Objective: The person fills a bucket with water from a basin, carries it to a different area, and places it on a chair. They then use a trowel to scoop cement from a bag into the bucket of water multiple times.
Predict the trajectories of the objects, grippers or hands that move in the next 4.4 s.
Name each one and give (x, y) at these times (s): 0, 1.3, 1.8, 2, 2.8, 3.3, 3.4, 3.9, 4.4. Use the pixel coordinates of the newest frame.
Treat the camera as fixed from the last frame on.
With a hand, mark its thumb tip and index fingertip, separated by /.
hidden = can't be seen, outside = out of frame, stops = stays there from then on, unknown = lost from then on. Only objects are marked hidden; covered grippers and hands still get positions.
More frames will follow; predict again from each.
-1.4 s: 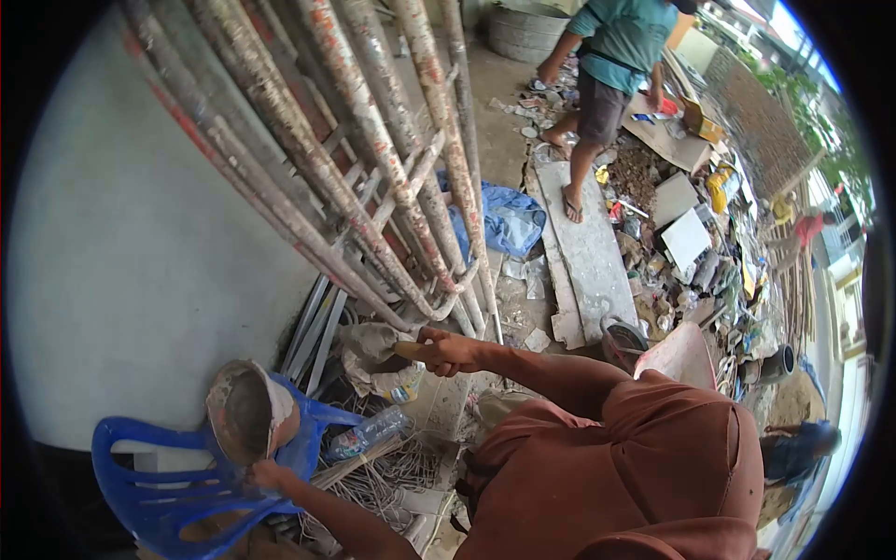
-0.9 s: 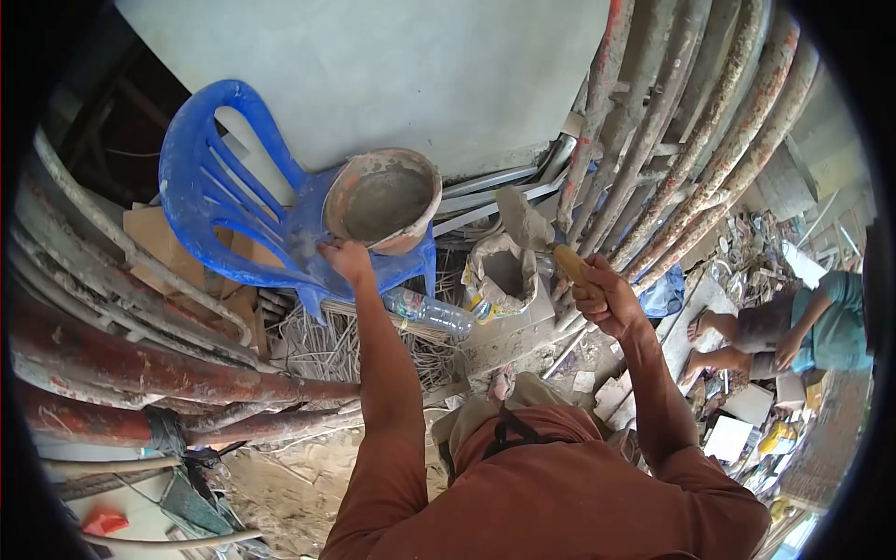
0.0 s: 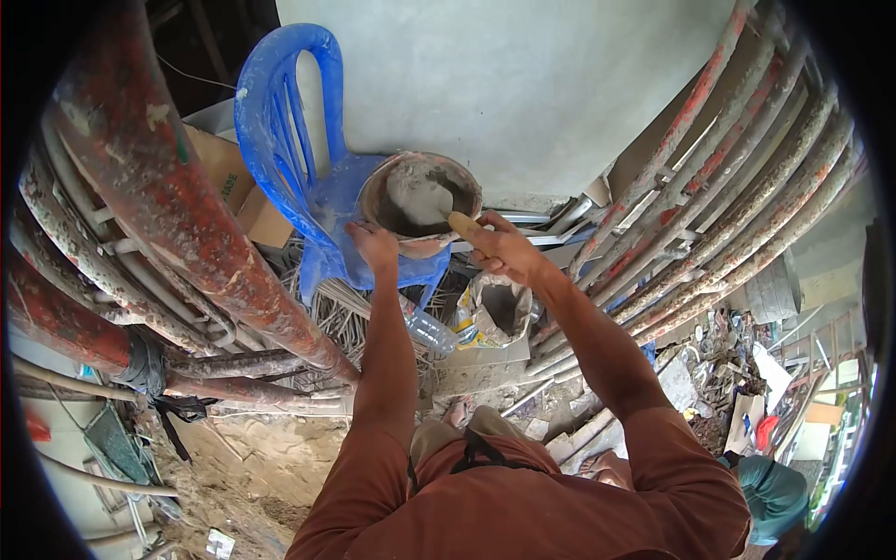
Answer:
trowel with wooden handle: (442, 210) (550, 262) (575, 313) (581, 331) (547, 332) (511, 307) stops
left hand: (364, 217)/(354, 216) (365, 234)/(352, 233) (369, 233)/(351, 236) (367, 231)/(350, 235) (365, 221)/(355, 215) (355, 225)/(340, 217) (356, 223)/(340, 215) (360, 220)/(347, 221) (356, 231)/(343, 225)
right hand: (473, 231)/(476, 228) (529, 339)/(554, 317) (560, 378)/(566, 361) (573, 391)/(565, 381) (550, 372)/(561, 361) (502, 311)/(504, 315) (500, 310)/(505, 312) (513, 318)/(516, 306) (514, 319)/(516, 306)

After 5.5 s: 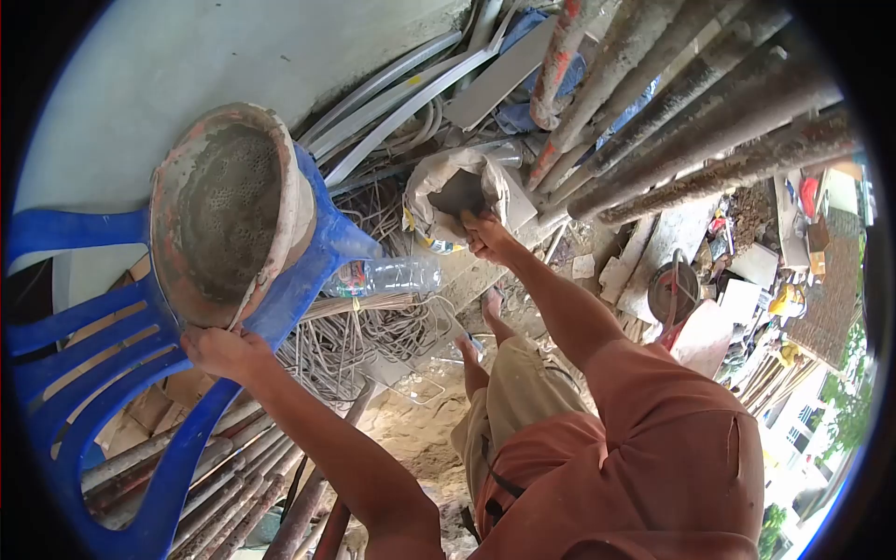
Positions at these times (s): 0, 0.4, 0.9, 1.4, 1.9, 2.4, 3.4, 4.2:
trowel with wooden handle: (466, 210) (482, 211) (494, 225) (525, 241) (542, 241) (415, 277) (215, 272) (486, 180)
left hand: (201, 315)/(197, 311) (202, 306)/(191, 306) (191, 314)/(190, 305) (186, 313)/(198, 296) (181, 321)/(190, 304) (184, 320)/(186, 308) stops
right hand: (466, 218)/(478, 225) (507, 233)/(510, 228) (534, 257)/(534, 251) (571, 280)/(570, 270) (612, 282)/(608, 270) (616, 310)/(592, 282) (283, 291)/(291, 244) (531, 299)/(555, 243)

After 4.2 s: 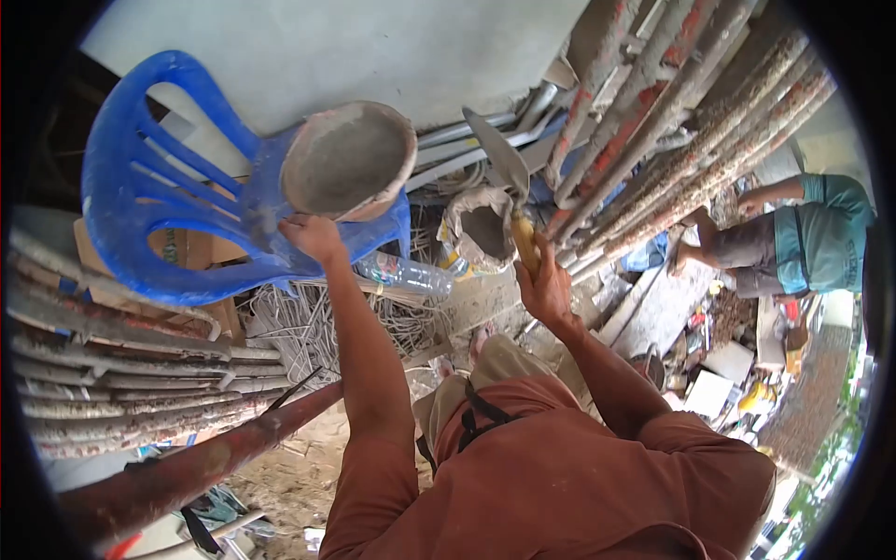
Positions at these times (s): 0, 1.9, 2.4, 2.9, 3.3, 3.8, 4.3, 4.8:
trowel with wooden handle: (512, 189) (491, 247) (486, 243) (496, 242) (495, 237) (496, 234) (499, 243) (512, 244)
left hand: (291, 210)/(293, 209) (296, 223)/(280, 221) (300, 225)/(293, 229) (299, 235)/(297, 238) (299, 238)/(285, 236) (295, 213)/(284, 213) (289, 214)/(297, 208) (290, 208)/(291, 209)
right hand: (523, 264)/(541, 229) (486, 263)/(487, 262) (487, 259)/(487, 263) (497, 258)/(503, 254) (503, 255)/(509, 249) (508, 251)/(513, 244) (513, 265)/(522, 260) (534, 268)/(540, 261)

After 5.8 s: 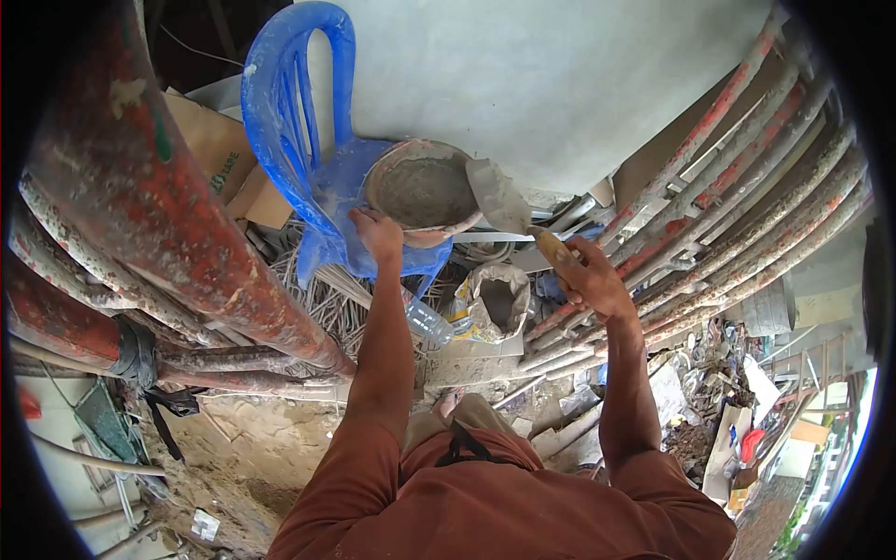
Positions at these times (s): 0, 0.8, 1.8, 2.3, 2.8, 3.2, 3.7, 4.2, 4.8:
trowel with wooden handle: (521, 221) (453, 210) (472, 193) (485, 196) (535, 309) (503, 308) (496, 318) (502, 312) (504, 314)
left hand: (367, 204)/(364, 204) (366, 205)/(365, 204) (371, 206)/(366, 204) (367, 205)/(363, 203) (363, 205)/(363, 204) (348, 221)/(346, 219) (351, 241)/(344, 227) (342, 229)/(326, 215) (334, 214)/(327, 216)
right hand: (559, 251)/(561, 257) (484, 234)/(493, 220) (502, 241)/(507, 219) (521, 245)/(518, 222) (533, 337)/(539, 338) (510, 312)/(510, 315) (495, 323)/(498, 327) (499, 322)/(504, 318) (497, 329)/(503, 320)

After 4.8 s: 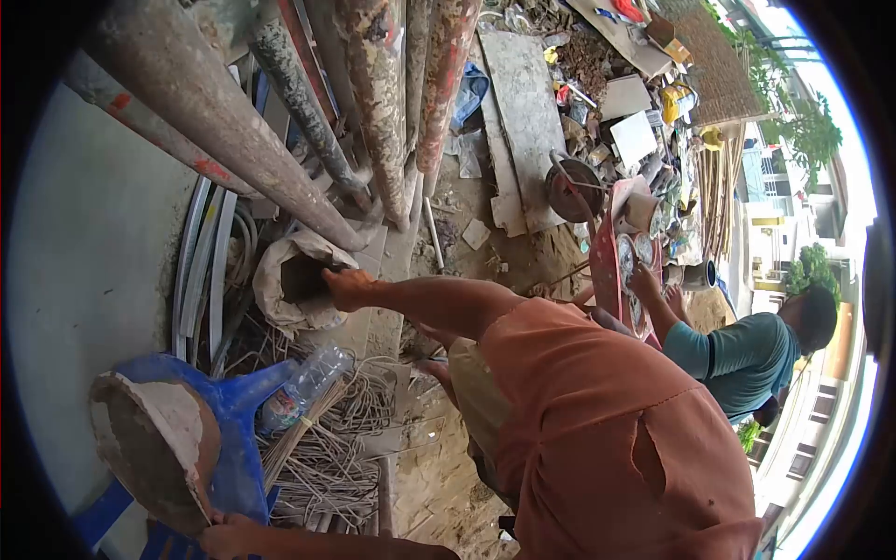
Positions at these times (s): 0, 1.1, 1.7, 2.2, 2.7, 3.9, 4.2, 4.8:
trowel with wooden handle: (322, 276) hidden (319, 280) (320, 287) (328, 298) (164, 505) (161, 538) (174, 515)

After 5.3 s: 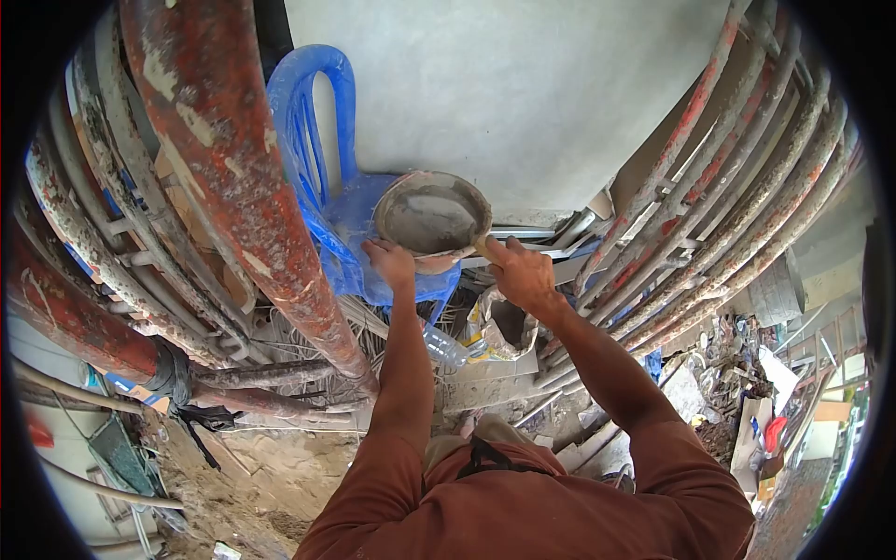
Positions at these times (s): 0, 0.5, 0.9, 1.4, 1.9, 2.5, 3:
trowel with wooden handle: (459, 232) (461, 235) (519, 214) (533, 330) (513, 329) (509, 335) (509, 336)
right hand: (495, 265)/(491, 240) (498, 263)/(490, 240) (533, 262)/(547, 241) (540, 357)/(550, 349) (514, 335)/(514, 330) (508, 341)/(511, 341) (506, 337)/(507, 338)

